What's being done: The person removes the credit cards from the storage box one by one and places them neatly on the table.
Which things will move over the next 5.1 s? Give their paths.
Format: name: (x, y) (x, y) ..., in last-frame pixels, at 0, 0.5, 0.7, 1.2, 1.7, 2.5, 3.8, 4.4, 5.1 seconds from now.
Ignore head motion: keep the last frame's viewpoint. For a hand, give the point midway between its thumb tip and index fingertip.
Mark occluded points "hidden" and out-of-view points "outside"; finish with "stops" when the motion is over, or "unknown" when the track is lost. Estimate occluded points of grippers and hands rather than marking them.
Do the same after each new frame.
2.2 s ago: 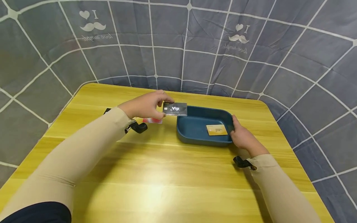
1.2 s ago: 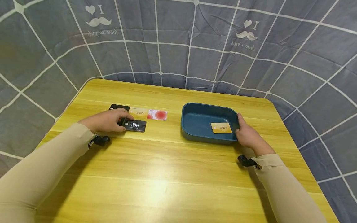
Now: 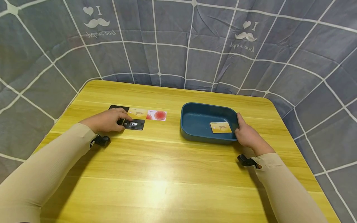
left hand: (126, 125) (126, 124) (126, 124) (126, 124) (127, 123) (134, 117) (174, 110) (198, 108) (223, 112)

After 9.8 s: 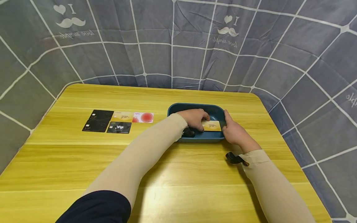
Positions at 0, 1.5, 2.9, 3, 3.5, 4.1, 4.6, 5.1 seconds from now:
gold card: (211, 126) (212, 124) (212, 124) (212, 124) (213, 124) (213, 120) (193, 103) (144, 124)
left hand: (205, 126) (206, 125) (206, 124) (206, 124) (206, 123) (207, 120) (184, 103) (136, 122)

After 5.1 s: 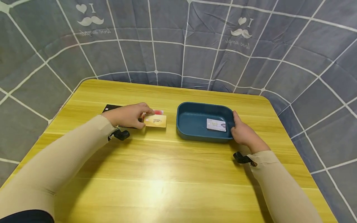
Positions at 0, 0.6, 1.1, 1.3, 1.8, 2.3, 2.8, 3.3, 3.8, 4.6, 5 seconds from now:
gold card: (155, 121) (150, 126) stops
left hand: (147, 119) (142, 126) (143, 126) (144, 125) (143, 125) (145, 124) (161, 111) (191, 106) (215, 105) (223, 111) (221, 118)

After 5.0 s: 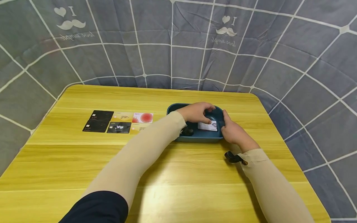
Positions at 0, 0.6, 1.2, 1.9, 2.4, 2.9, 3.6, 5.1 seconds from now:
left hand: (212, 116) (208, 123) (207, 125) stops

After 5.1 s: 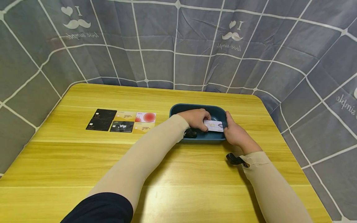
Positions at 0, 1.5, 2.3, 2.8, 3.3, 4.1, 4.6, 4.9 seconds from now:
pale lavender card: (213, 126) (213, 125) (213, 125) (215, 126) (212, 120) (141, 122) (100, 136) (93, 141)
left hand: (207, 126) (207, 124) (207, 124) (210, 125) (205, 118) (132, 121) (91, 136) (84, 141)

